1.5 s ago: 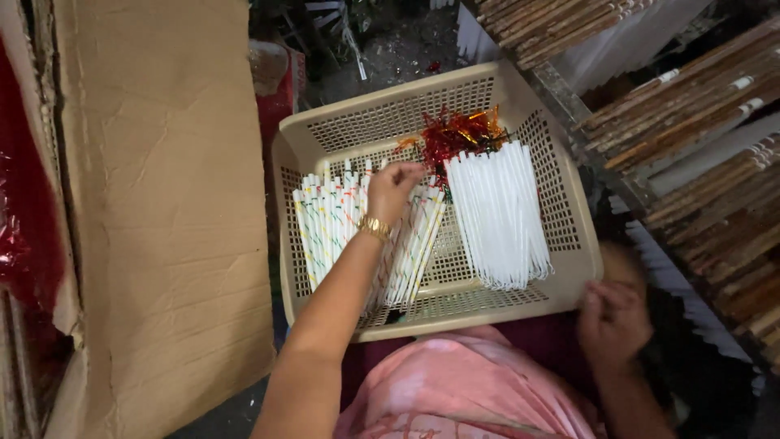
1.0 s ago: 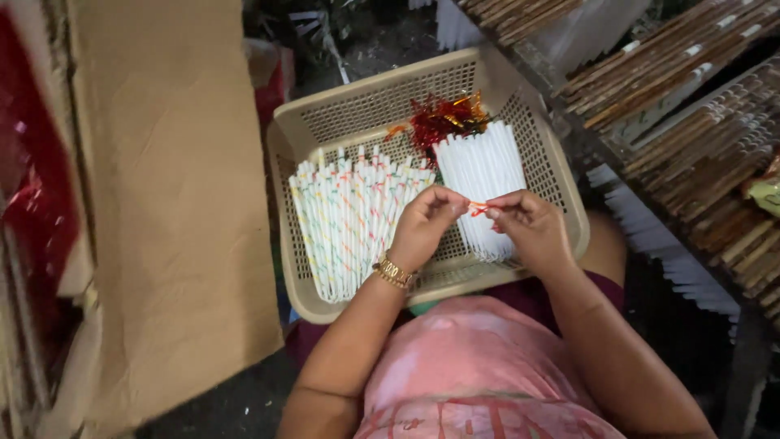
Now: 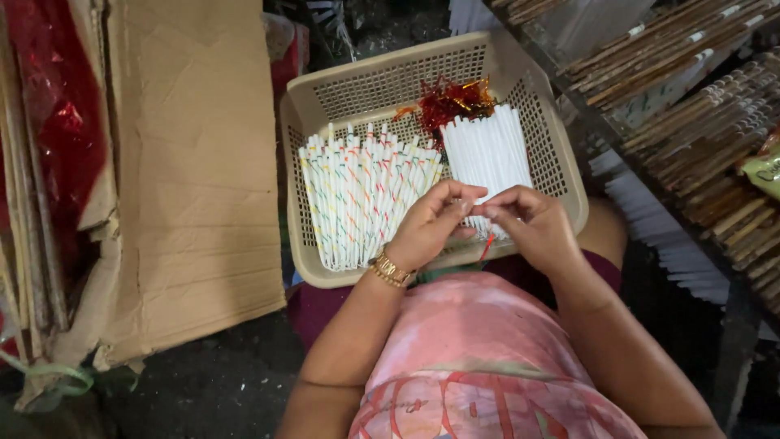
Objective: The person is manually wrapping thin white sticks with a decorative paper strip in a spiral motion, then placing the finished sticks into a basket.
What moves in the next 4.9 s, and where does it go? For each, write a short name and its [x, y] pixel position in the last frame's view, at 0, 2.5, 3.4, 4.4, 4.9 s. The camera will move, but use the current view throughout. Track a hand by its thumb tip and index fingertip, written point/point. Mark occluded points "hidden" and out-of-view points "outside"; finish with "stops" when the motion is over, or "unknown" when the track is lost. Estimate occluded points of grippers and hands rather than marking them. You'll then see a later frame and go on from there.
white tapered stick: hidden hidden [461, 181] [511, 195] [498, 228]
orange foil strip: [489, 239] hidden [567, 210] [568, 205] hidden
left hand: [471, 207]/[476, 195] [465, 240]/[453, 223] [466, 181]/[457, 185] [521, 197]/[526, 165] [522, 199]/[520, 174]
right hand: [485, 210]/[486, 202] outside [576, 217]/[575, 193] [537, 190]/[546, 162] [528, 198]/[536, 187]

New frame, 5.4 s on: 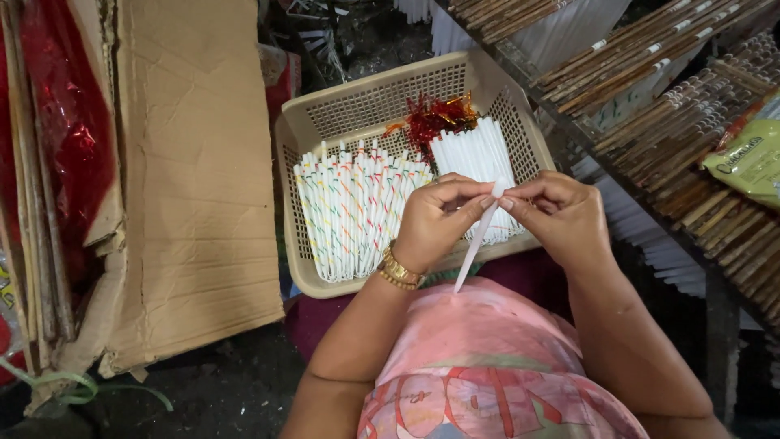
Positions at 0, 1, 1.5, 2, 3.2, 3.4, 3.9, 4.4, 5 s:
white tapered stick: [480, 233] [469, 229] [464, 225] [434, 212] [431, 115] [419, 121] [405, 144] [376, 157] [379, 165]
orange foil strip: hidden [499, 183] [491, 186] [428, 204] [429, 113] [421, 127] [405, 144] [382, 160] [381, 166]
left hand: [490, 199]/[491, 182] [487, 196]/[494, 171] [481, 186]/[490, 168] [402, 144]/[414, 124] [463, 195]/[451, 155] [460, 192]/[450, 151] [478, 205]/[454, 151] [467, 202]/[425, 141] [465, 203]/[455, 162]
right hand: [499, 203]/[506, 192] [513, 187]/[511, 185] [502, 181]/[499, 183] [446, 225]/[444, 228] [468, 199]/[471, 201] [474, 198]/[476, 199] [488, 196]/[499, 198] [478, 204]/[488, 210] [479, 208]/[488, 209]

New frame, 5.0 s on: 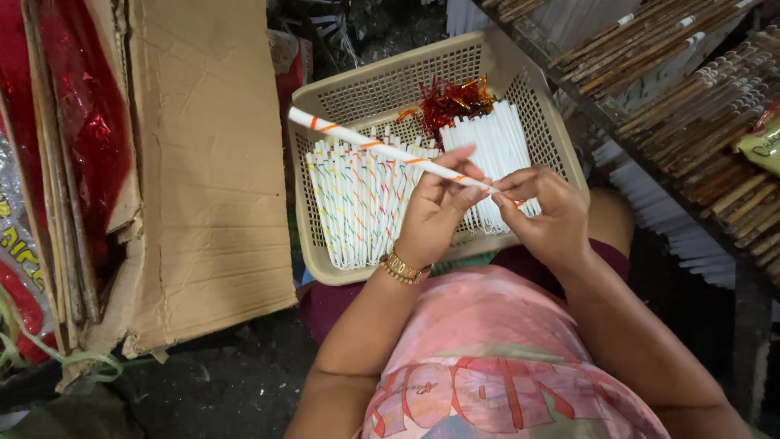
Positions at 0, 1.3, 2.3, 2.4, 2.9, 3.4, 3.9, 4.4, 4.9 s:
orange foil strip: hidden [423, 243] [423, 243] [423, 243] [423, 243] [422, 249] [456, 205] [482, 206] [505, 188]
left hand: [479, 190]/[469, 147] [415, 166]/[419, 159] [439, 126]/[436, 131] [437, 117]/[438, 125] [427, 132]/[436, 117] [432, 240]/[425, 237] [458, 198]/[462, 201] [477, 210]/[485, 204] [437, 214]/[440, 213]
right hand: [494, 195]/[503, 196] [584, 211]/[593, 183] [597, 213]/[591, 201] [597, 212]/[591, 201] [593, 197]/[596, 195] [595, 209]/[599, 204] [559, 186]/[550, 172] [486, 199]/[487, 195] [575, 160]/[578, 165]

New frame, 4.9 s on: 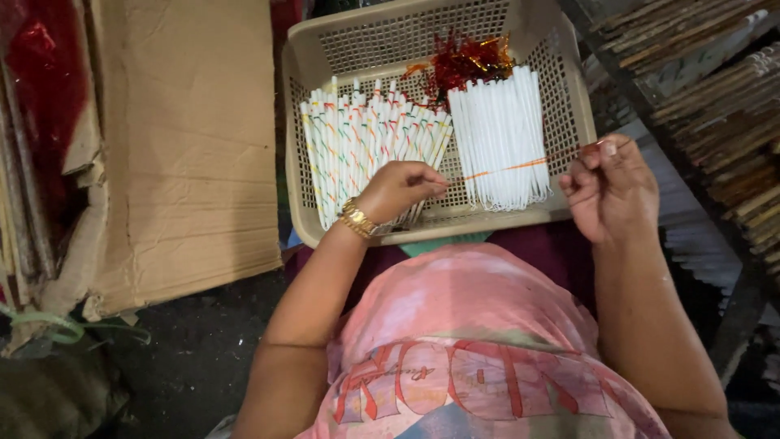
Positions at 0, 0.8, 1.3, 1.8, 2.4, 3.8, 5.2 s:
white tapered stick: hidden hidden hidden hidden hidden [449, 114] [479, 149]
orange foil strip: [518, 166] [507, 157] [538, 209] [525, 206] [510, 202] [523, 186] [534, 179]
left hand: [443, 188]/[446, 187] [403, 156]/[409, 145] [447, 188]/[451, 187] [535, 288]/[534, 285] [519, 207]/[521, 193] [465, 146]/[472, 139] [470, 166]/[486, 147]
right hand: [606, 145]/[607, 151] [632, 155]/[646, 157] [648, 221]/[648, 204] unknown

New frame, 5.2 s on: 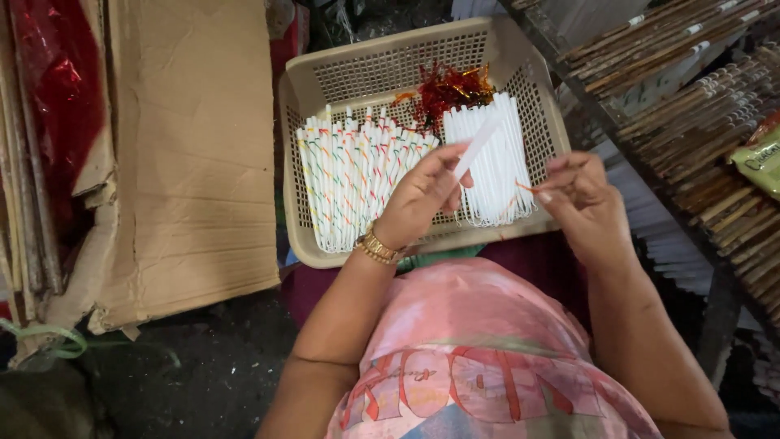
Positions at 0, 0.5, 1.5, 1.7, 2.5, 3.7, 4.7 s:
white tapered stick: [467, 162] [493, 190] [487, 223] [499, 207] [473, 227] [460, 151] [415, 91]
orange foil strip: [519, 191] [533, 189] [551, 198] [512, 225] [516, 179] [459, 136] [415, 91]
left hand: [459, 177]/[473, 161] [500, 191]/[505, 159] [497, 192]/[512, 180] [513, 205]/[526, 173] [506, 191]/[514, 164] [459, 146]/[456, 110] [475, 181]/[462, 130]
right hand: [539, 191]/[540, 185] [515, 185]/[516, 183] [514, 193]/[521, 187] [523, 188]/[534, 182] [530, 177]/[528, 179] [477, 187]/[475, 191] [485, 180]/[487, 182]

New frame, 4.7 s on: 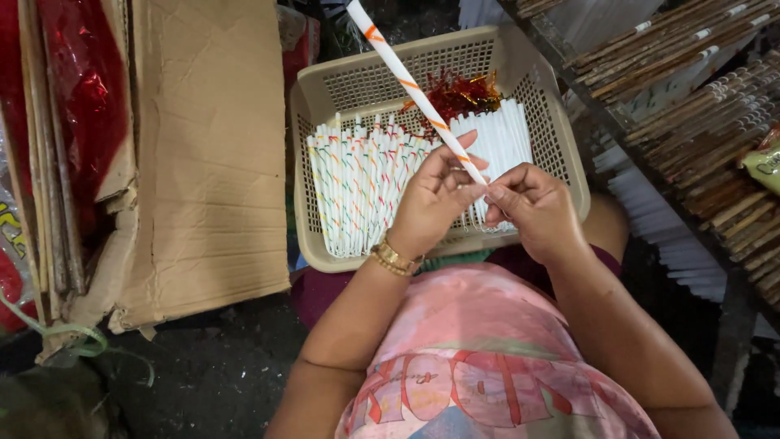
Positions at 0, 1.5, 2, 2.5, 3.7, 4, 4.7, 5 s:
white tapered stick: [420, 100] [389, 150] [394, 150] hidden hidden hidden hidden hidden
white tapered stick: hidden hidden hidden hidden [487, 184] [504, 196] [492, 224] [495, 222]
orange foil strip: [420, 100] [386, 147] [394, 150] hidden hidden hidden hidden hidden
orange foil strip: hidden hidden hidden hidden [527, 189] [515, 219] [530, 214] [549, 197]
left hand: [480, 187]/[467, 137] [475, 194]/[472, 156] [482, 194]/[480, 164] [388, 205]/[369, 185] [480, 178]/[501, 160] [508, 199]/[512, 169] [507, 195]/[512, 178] [524, 217]/[525, 175]
right hand: [491, 186]/[492, 188] [497, 194]/[510, 198] [500, 181]/[505, 190] [773, 199]/[772, 201] [537, 200]/[539, 167] [530, 189]/[537, 150] [516, 194]/[526, 188] [520, 191]/[534, 187]

